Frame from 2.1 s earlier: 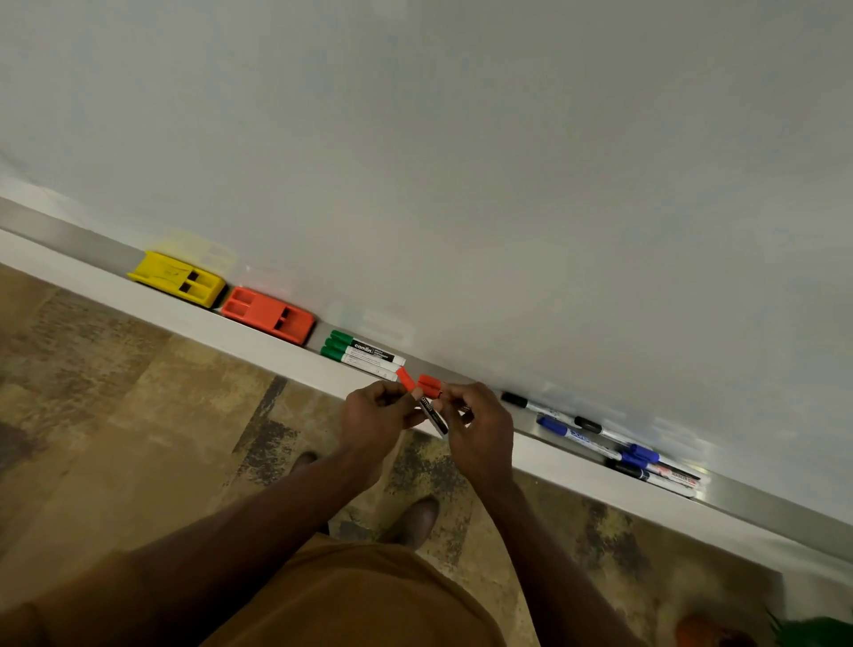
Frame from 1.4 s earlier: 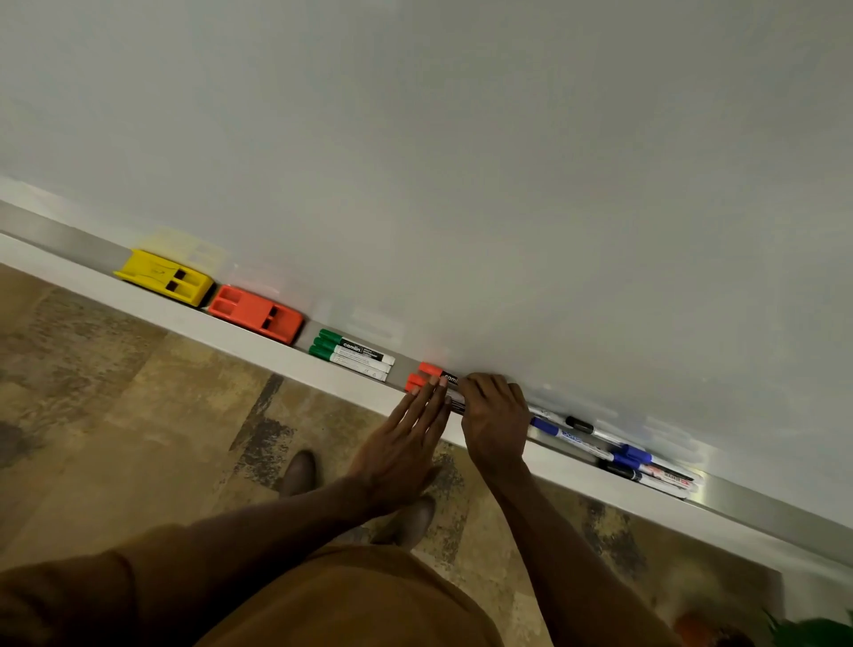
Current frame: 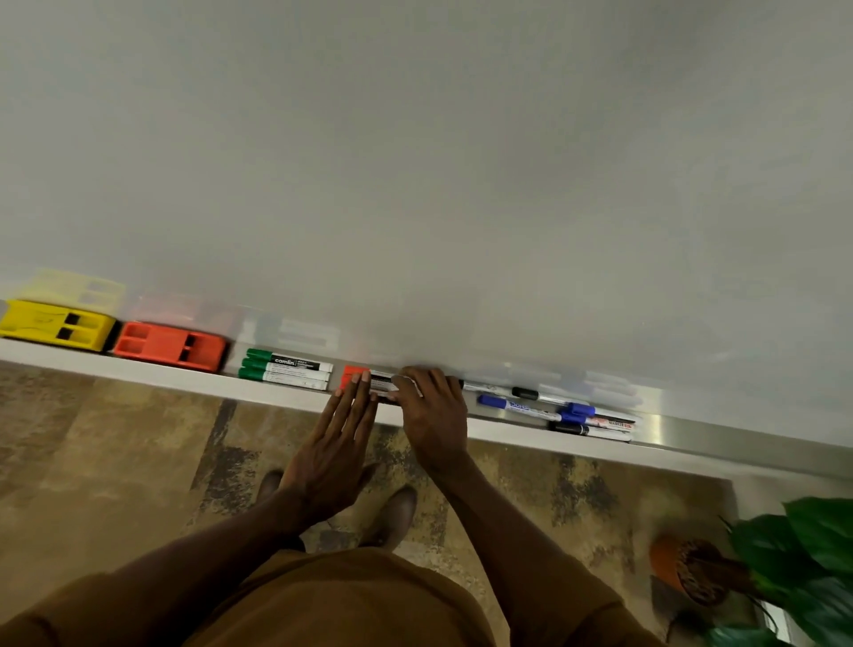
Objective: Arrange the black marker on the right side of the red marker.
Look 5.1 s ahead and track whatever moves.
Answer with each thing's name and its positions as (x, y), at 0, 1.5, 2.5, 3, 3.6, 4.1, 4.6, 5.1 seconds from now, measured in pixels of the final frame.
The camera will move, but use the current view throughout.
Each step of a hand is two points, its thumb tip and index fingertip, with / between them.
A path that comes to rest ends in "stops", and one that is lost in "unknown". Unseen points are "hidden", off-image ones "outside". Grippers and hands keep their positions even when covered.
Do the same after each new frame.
black-capped marker: (477, 387) (473, 391) (473, 399) (490, 412) (477, 412) stops
black-capped marker: (546, 398) (531, 399) (553, 421) (567, 424) (528, 427) (491, 396) (470, 401) (479, 401)
blue-capped marker: (518, 408) (518, 408) (541, 415) (561, 416) (518, 420) (461, 431) (452, 445) (477, 449)
left hand: (384, 460)/(368, 394) (424, 428)/(441, 401) (417, 436)/(437, 411) (467, 419)/(474, 397) (511, 426)/(512, 424) (452, 424)/(455, 429) (445, 433)/(445, 441) (472, 436)/(468, 440)
right hand: (402, 394)/(401, 379) (542, 408)/(541, 395) (567, 430)/(554, 412) (582, 439)/(572, 416) (526, 429)/(524, 416) (504, 409)/(500, 394) (489, 414)/(476, 403) (584, 444)/(583, 430)

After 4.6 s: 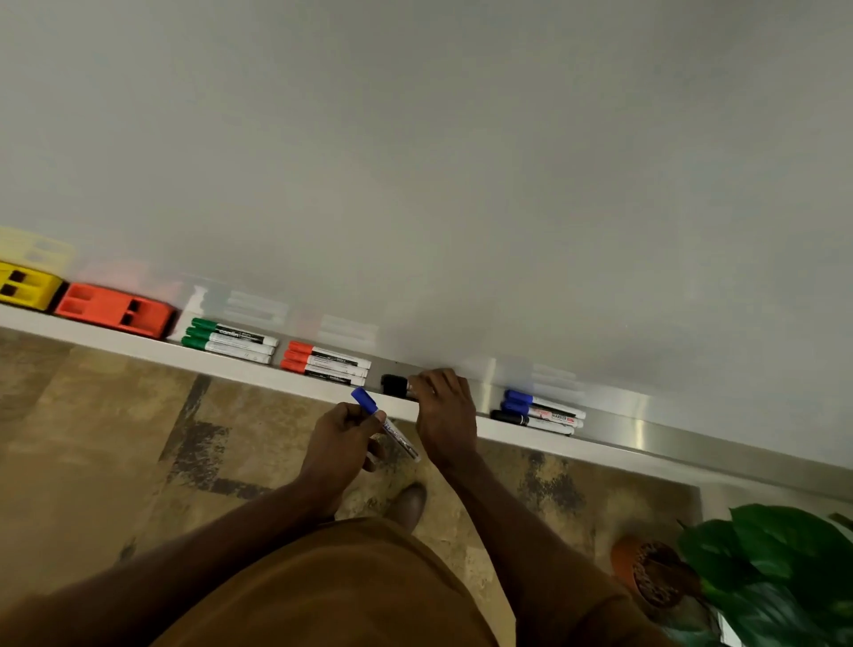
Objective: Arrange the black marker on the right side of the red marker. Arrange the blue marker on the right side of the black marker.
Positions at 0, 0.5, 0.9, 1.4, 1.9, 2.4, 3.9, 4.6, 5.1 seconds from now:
black-capped marker: (533, 423) (533, 423) (538, 426) (532, 423) (446, 384) (420, 374) (429, 376) stops
blue-capped marker: (385, 424) (409, 430) (439, 449) (424, 441) (404, 430) (381, 435) (567, 438) (575, 410) (542, 401)
blue-capped marker: (542, 414) (542, 414) (542, 414) (542, 414) (542, 414) (542, 414) (560, 416) (559, 424) (545, 423)
left hand: (378, 412)/(379, 420) (403, 416)/(400, 421) (437, 434)/(431, 437) (419, 425)/(414, 430) (399, 414)/(395, 419) (374, 418)/(372, 426) (527, 457)/(530, 422) (521, 462)/(527, 416) (508, 468)/(520, 422)
right hand: (425, 397)/(416, 386) (522, 433)/(521, 420) (532, 436)/(535, 418) (525, 435)/(527, 417) (458, 391)/(450, 378) (430, 395)/(424, 379) (566, 443)/(570, 433) (583, 425)/(580, 406) (549, 412)/(545, 401)

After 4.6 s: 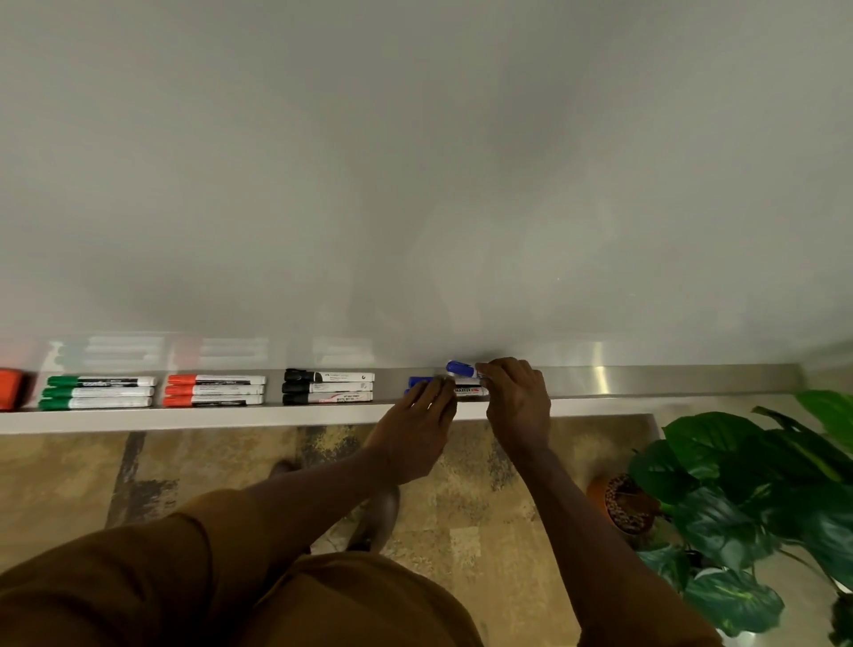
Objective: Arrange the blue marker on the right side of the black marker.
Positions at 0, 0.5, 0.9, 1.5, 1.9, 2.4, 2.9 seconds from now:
blue-capped marker: (481, 374) (448, 373) (441, 373) (443, 373) (439, 373) stops
right hand: (492, 386)/(484, 369) (458, 382)/(452, 373) (449, 391)/(445, 382) (477, 394)/(473, 371) (477, 392)/(474, 371) (473, 396)/(471, 373) (472, 399)/(462, 371)

